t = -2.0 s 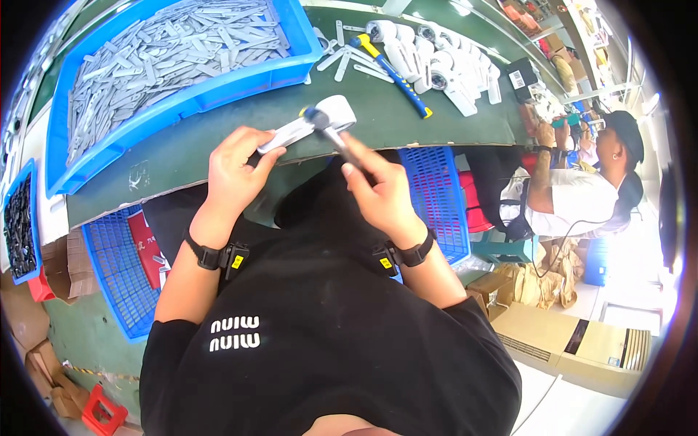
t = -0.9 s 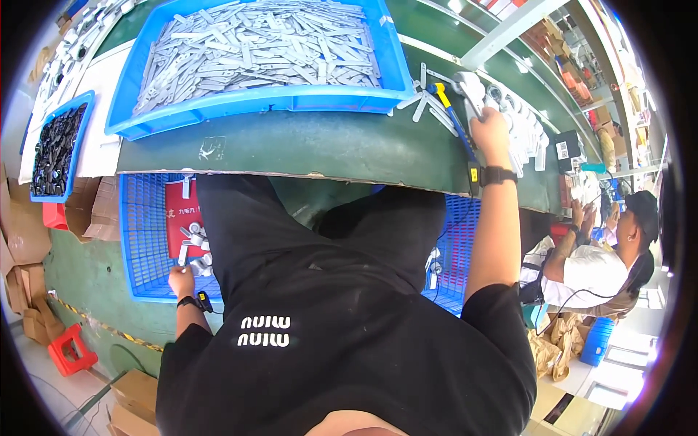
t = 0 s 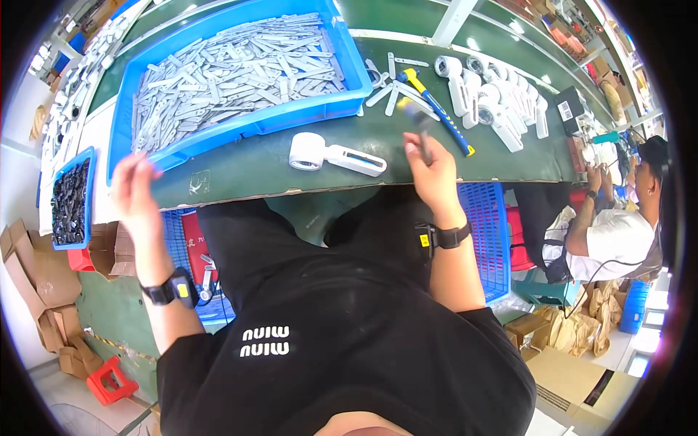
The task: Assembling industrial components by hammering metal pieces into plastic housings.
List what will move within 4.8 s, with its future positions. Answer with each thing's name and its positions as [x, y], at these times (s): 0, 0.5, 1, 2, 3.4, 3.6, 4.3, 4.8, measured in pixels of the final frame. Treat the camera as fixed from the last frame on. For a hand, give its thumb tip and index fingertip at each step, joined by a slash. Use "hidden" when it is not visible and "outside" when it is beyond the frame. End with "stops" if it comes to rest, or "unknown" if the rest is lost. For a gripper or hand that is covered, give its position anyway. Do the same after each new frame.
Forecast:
small mallet with yellow and black head: [422, 135] [436, 121] [427, 122] [458, 131] [434, 135] [402, 124] [395, 120] [389, 126]
white plastic housing with round head: [333, 156] [333, 156] [333, 156] [315, 153] [338, 157] stops
flat gray metal strip: hidden hidden hidden [413, 125] [368, 154] [350, 151] stops
left hand: [144, 167]/[145, 160] [314, 75]/[320, 71] [316, 80]/[311, 73] [378, 177]/[383, 156] [339, 167]/[339, 139] [339, 161]/[337, 132] [344, 163]/[334, 144] [346, 162]/[331, 153]
right hand: [403, 148]/[399, 138] [416, 140]/[406, 141] [408, 141]/[401, 143] [429, 134]/[424, 139] [400, 150]/[398, 157] [375, 144]/[376, 152] [371, 143]/[376, 153] [369, 146]/[378, 151]

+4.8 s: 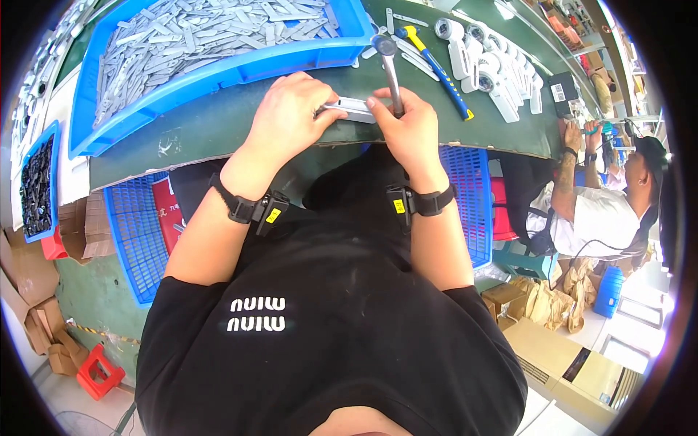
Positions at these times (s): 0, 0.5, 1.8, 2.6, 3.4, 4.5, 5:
small mallet with yellow and black head: [393, 81] [373, 84] [437, 127] [455, 139] [389, 118] [387, 107] [388, 97]
white plastic housing with round head: [329, 110] [321, 106] [327, 109] [324, 112] [340, 101] [351, 95] [354, 95]
flat gray metal strip: [351, 105] [357, 106] [366, 108] hidden [326, 104] [339, 99] [340, 100]
left hand: [342, 115]/[327, 104] [342, 114]/[339, 105] [347, 115]/[347, 114] [348, 121]/[364, 109] [325, 112]/[313, 86] [327, 116]/[327, 102] [326, 114]/[328, 103]
right hand: [370, 100]/[377, 107] [366, 103]/[373, 113] [427, 159]/[430, 128] [442, 158]/[449, 124] [387, 154]/[387, 108] [404, 127]/[406, 94] [388, 127]/[385, 92]

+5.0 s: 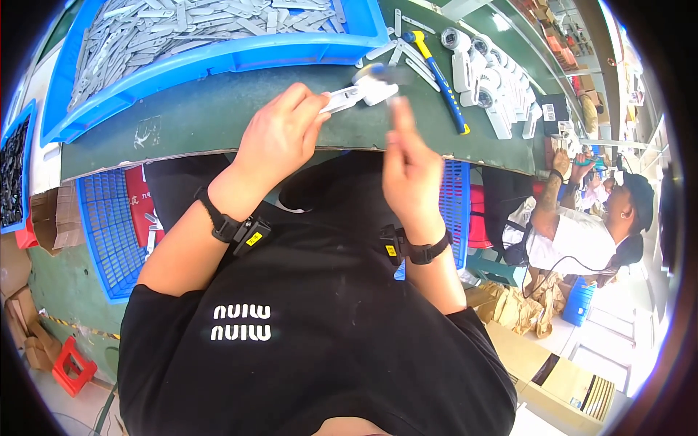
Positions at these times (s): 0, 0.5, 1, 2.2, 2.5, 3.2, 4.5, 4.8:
small mallet with yellow and black head: [390, 104] [431, 117] [381, 120] [333, 130] [370, 122] [411, 111] [419, 93] [422, 96]
flat gray metal strip: [338, 100] [340, 101] [325, 106] [339, 101] [337, 110] [335, 104] hidden hidden
left hand: [322, 114]/[326, 102] [323, 115]/[324, 102] [325, 114]/[320, 103] [323, 118]/[306, 77] [329, 123]/[321, 106] [327, 122]/[320, 110] [243, 2]/outside [231, 14]/[239, 10]
right hand: [386, 135]/[388, 98] [405, 141]/[415, 108] [385, 152]/[388, 116] [356, 158]/[349, 120] [389, 149]/[391, 115] [400, 148]/[406, 118] [403, 110]/[396, 102] [404, 114]/[397, 103]

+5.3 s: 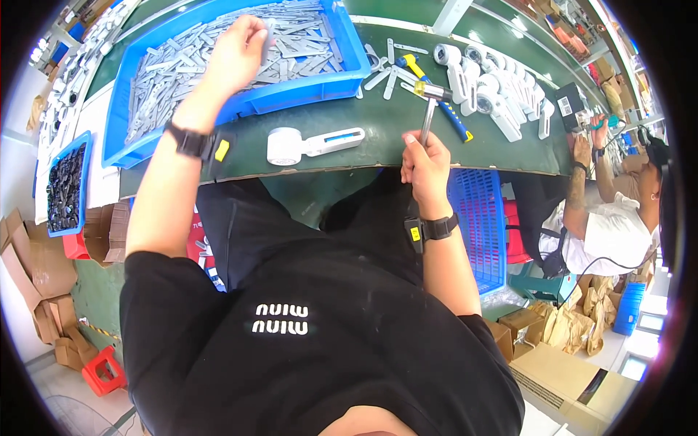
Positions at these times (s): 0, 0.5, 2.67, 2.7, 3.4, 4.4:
small mallet with yellow and black head: [428, 120] [377, 115] [377, 115] [381, 117] [393, 146] [407, 154]
white plastic housing with round head: [312, 145] [312, 145] [318, 144] [318, 145] [322, 144] [350, 144]
flat gray metal strip: [265, 44] [329, 120] [351, 139] [351, 140] [351, 139] [358, 172]
left hand: [267, 41]/[272, 37] [313, 110]/[309, 92] [341, 150]/[335, 149] [341, 151]/[334, 149] [339, 148]/[335, 144] [341, 162]/[360, 156]
right hand: [406, 137]/[401, 133] [348, 141]/[338, 130] [378, 143]/[374, 125] [387, 148]/[382, 122] [405, 187]/[403, 148] [415, 185]/[411, 155]

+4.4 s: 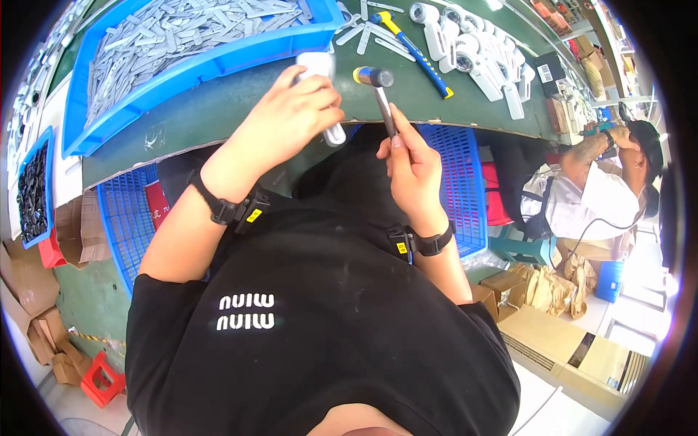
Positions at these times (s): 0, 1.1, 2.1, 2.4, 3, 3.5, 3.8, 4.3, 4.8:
small mallet with yellow and black head: [385, 108] [362, 83] [369, 72] [337, 93] [328, 97] [326, 96] [297, 102] [291, 109] [355, 78]
white plastic housing with round head: [323, 96] [320, 81] [322, 81] [314, 82] [308, 85] [308, 84] [315, 83] stops
flat gray metal strip: [332, 129] [305, 84] [306, 84] [294, 85] [286, 90] [286, 90] [305, 83] [303, 85] [298, 87]
left hand: [312, 119]/[333, 111] [292, 96]/[291, 85] [294, 97]/[289, 85] [295, 94]/[284, 76] [295, 95]/[283, 70] [296, 98]/[278, 71] [296, 99]/[274, 67] [293, 99]/[275, 63] [298, 100]/[277, 60]
right hand: [394, 140]/[389, 108] [379, 120]/[371, 82] [381, 110]/[375, 64] [360, 125]/[348, 84] [357, 131]/[341, 90] [356, 126]/[341, 85] [338, 131]/[308, 91] [329, 136]/[305, 96] [353, 121]/[340, 81]

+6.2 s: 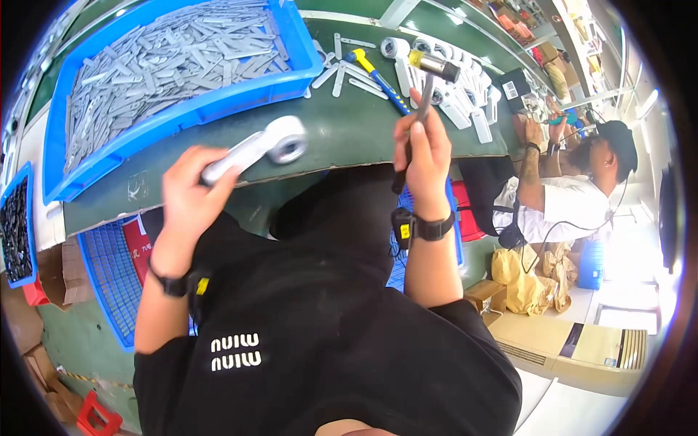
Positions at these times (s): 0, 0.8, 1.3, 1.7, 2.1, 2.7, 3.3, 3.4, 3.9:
small mallet with yellow and black head: [425, 98] [485, 100] [350, 121] [349, 112] [373, 107] [363, 129] [363, 107] [362, 110] [346, 114]
white plastic housing with round head: [255, 149] [158, 288] hidden hidden hidden hidden hidden hidden hidden
white plastic housing with round head: hidden [439, 56] [295, 147] stops
flat gray metal strip: hidden hidden hidden hidden [171, 62] [318, 159] [311, 137] stops
left hand: [227, 172]/[219, 160] [175, 303]/[171, 300] [98, 221]/[100, 221] [175, 69]/[170, 62] [157, 85]/[160, 71] [301, 166]/[309, 142] [304, 150]/[298, 118] [302, 148]/[293, 120] [309, 151]/[290, 143]
right hand: [402, 123]/[407, 92] [446, 102]/[457, 102] [340, 154]/[341, 139] [341, 145]/[333, 128] [356, 134]/[347, 118] [334, 145]/[326, 128] [338, 126]/[334, 132] [336, 128]/[332, 134] [333, 132]/[336, 136]

